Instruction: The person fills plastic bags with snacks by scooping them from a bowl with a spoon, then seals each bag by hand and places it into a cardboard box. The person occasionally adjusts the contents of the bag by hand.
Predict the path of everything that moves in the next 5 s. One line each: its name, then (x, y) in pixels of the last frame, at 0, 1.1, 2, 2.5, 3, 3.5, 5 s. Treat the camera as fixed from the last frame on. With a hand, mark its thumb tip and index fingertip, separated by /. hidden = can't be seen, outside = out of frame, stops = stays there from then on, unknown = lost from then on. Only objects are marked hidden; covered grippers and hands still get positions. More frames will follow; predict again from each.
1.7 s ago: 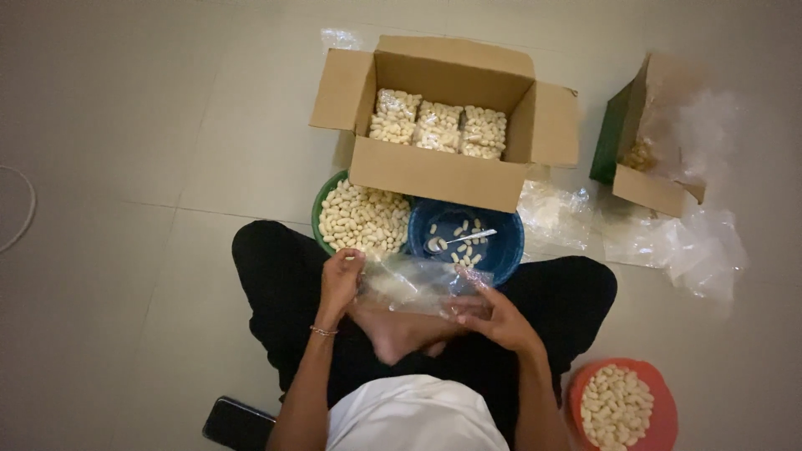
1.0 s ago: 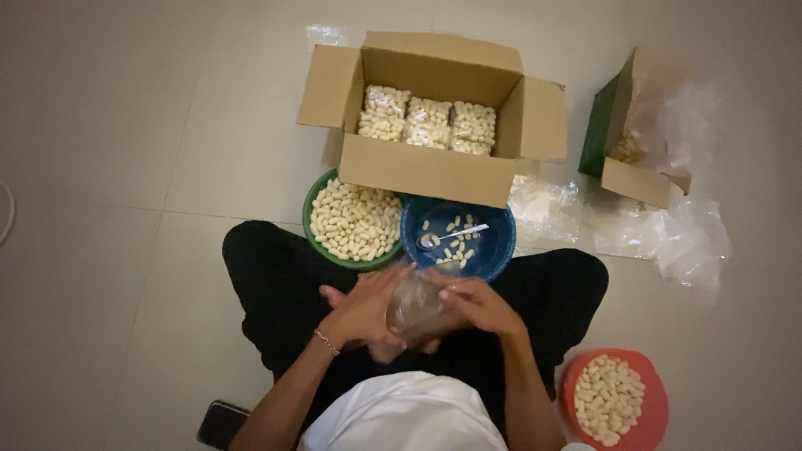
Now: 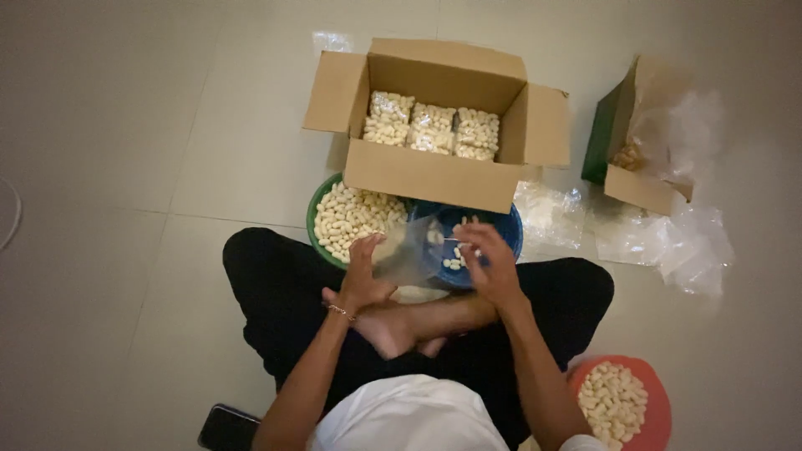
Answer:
clear plastic bag: (407, 252) (409, 268) (425, 259) (427, 269) (424, 273) (415, 297) (404, 281)
left hand: (394, 281)/(380, 234) (358, 237)/(378, 225) (456, 280)/(409, 254) (451, 279)/(428, 265) (432, 267)/(419, 259) (371, 252)/(374, 245) (362, 244)/(364, 238)
right hand: (462, 247)/(454, 237) (434, 301)/(428, 297) (412, 272)/(418, 242) (448, 270)/(420, 229) (442, 266)/(408, 249) (394, 286)/(386, 268) (444, 298)/(428, 284)

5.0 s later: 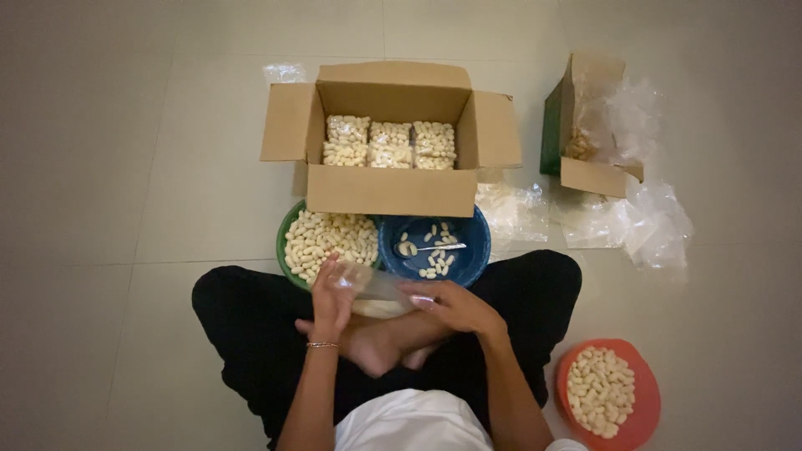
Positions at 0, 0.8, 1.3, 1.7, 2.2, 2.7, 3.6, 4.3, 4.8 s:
clear plastic bag: (376, 289) (376, 278) (398, 283) (381, 258) (372, 258) (365, 253) (362, 247) (365, 251) (366, 254)
metal spoon: (431, 248) (431, 248) (431, 248) (431, 248) (443, 242) (472, 228) (455, 249) (453, 243) (438, 234)
left hand: (331, 259)/(334, 253) (326, 268)/(318, 256) (388, 331)/(397, 254) (375, 304)/(362, 247) (355, 285)/(349, 240) (342, 282)/(336, 244) (348, 269)/(327, 246) (352, 272)/(329, 249) (352, 274)/(335, 249)
right hand: (413, 301)/(398, 289) (419, 302)/(417, 301) (415, 292)/(420, 294) (453, 231)/(455, 228) (458, 250)/(460, 248) (497, 230)/(493, 228) (477, 246)/(474, 244) (491, 235)/(485, 233) (483, 225)/(476, 221)

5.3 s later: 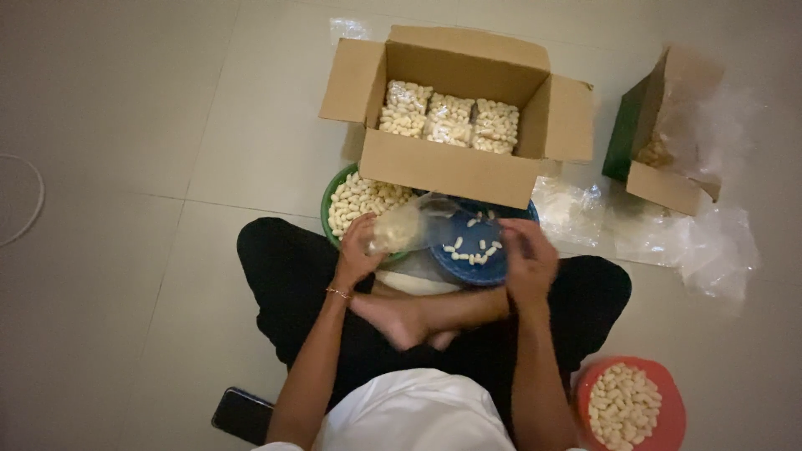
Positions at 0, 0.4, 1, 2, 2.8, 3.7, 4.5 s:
clear plastic bag: (409, 225) (362, 198) (370, 206) (408, 232) (402, 224) stops
metal spoon: (470, 217) (505, 231) (485, 241) (507, 239) (451, 217) (495, 244) (490, 252)
left hand: (391, 244)/(376, 220) (374, 233)/(358, 207) (379, 240)/(370, 214) (393, 247)/(376, 222) (387, 244)/(374, 219) stops
right hand: (509, 229)/(503, 224) (538, 240)/(536, 233) (503, 246)/(499, 241) (543, 241)/(540, 235) (493, 231)/(488, 224) (523, 246)/(518, 241) (519, 250)/(514, 244)

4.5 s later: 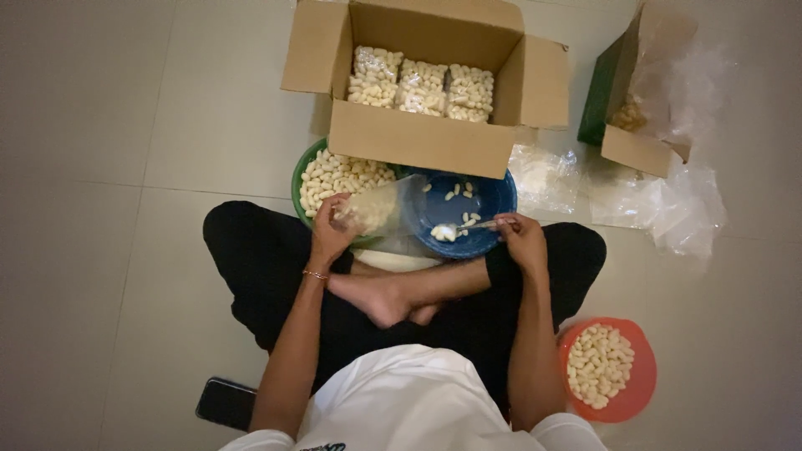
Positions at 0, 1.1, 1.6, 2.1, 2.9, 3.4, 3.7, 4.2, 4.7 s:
clear plastic bag: (380, 208) (385, 209) (361, 193) (323, 184) (370, 195) (380, 199) (392, 206) (394, 208) (370, 194)
metal spoon: (471, 227) (437, 188) (498, 198) (497, 212) (473, 226) (472, 224) (493, 205) (456, 190) (496, 180)
left hand: (363, 220)/(349, 203) (369, 223)/(351, 202) (354, 218)/(336, 196) (354, 225)/(328, 195) (364, 229)/(349, 196) (363, 228)/(352, 199) (365, 227)/(357, 199) (366, 230)/(360, 202) (362, 225)/(345, 197)
right hand: (500, 224)/(495, 218) (475, 190)/(470, 184) (534, 204)/(531, 197) (513, 214)/(509, 211) (498, 224)/(492, 219) (504, 222)/(498, 217) (537, 204)/(532, 198) (497, 185)/(492, 179) (544, 194)/(541, 188)

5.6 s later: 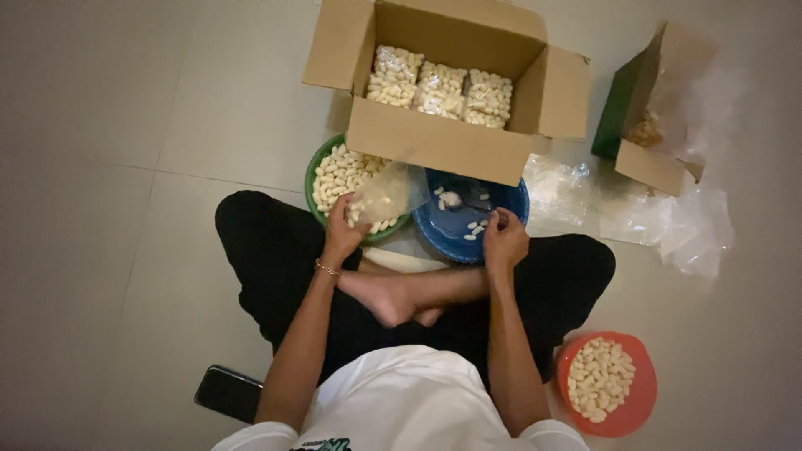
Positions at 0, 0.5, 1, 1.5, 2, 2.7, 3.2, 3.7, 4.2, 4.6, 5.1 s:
clear plastic bag: (387, 194) (386, 195) (388, 195) (389, 194) (389, 195) (394, 198) (395, 203) (396, 199) (420, 222) (425, 230) (421, 229)
metal spoon: (471, 205) (469, 200) (469, 205) (463, 223) (471, 235) (484, 225) (479, 195) (478, 174) (478, 202) (478, 215) hidden
left hand: (372, 223)/(357, 194) (371, 223)/(356, 194) (371, 224)/(357, 195) (371, 224)/(358, 196) (371, 224)/(357, 196) (372, 224)/(361, 196) (371, 225)/(365, 198) (375, 220)/(365, 194) (400, 228)/(381, 212) (363, 211)/(376, 201) (365, 208)/(381, 202)
right hand: (496, 216)/(498, 213) (499, 212)/(499, 206) (494, 213)/(494, 209) (493, 229)/(489, 224) (500, 244)/(492, 238) (517, 235)/(511, 226) (526, 204)/(519, 194) (537, 188)/(541, 182) (447, 219)/(471, 192) (459, 207)/(453, 206) (456, 206)/(465, 209)

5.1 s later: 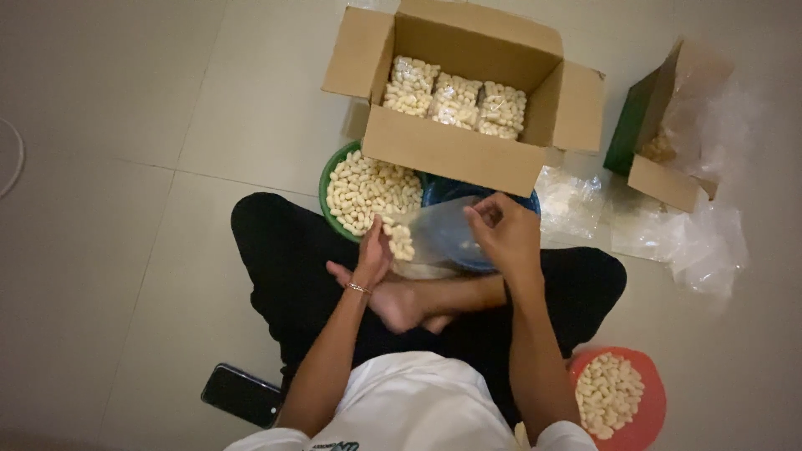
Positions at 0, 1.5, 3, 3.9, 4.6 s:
clear plastic bag: (432, 233) (425, 226) (384, 223) stops
metal spoon: hidden (512, 215) (519, 200) (506, 231) (501, 233)
left hand: (377, 211)/(393, 206) (366, 210)/(392, 210) (330, 207)/(342, 207) (331, 206)/(345, 209) (336, 205)/(349, 207)
right hand: (470, 211)/(478, 215) (454, 253)/(446, 246) (532, 204)/(526, 201) (526, 236)/(517, 232) (535, 237)/(521, 232)

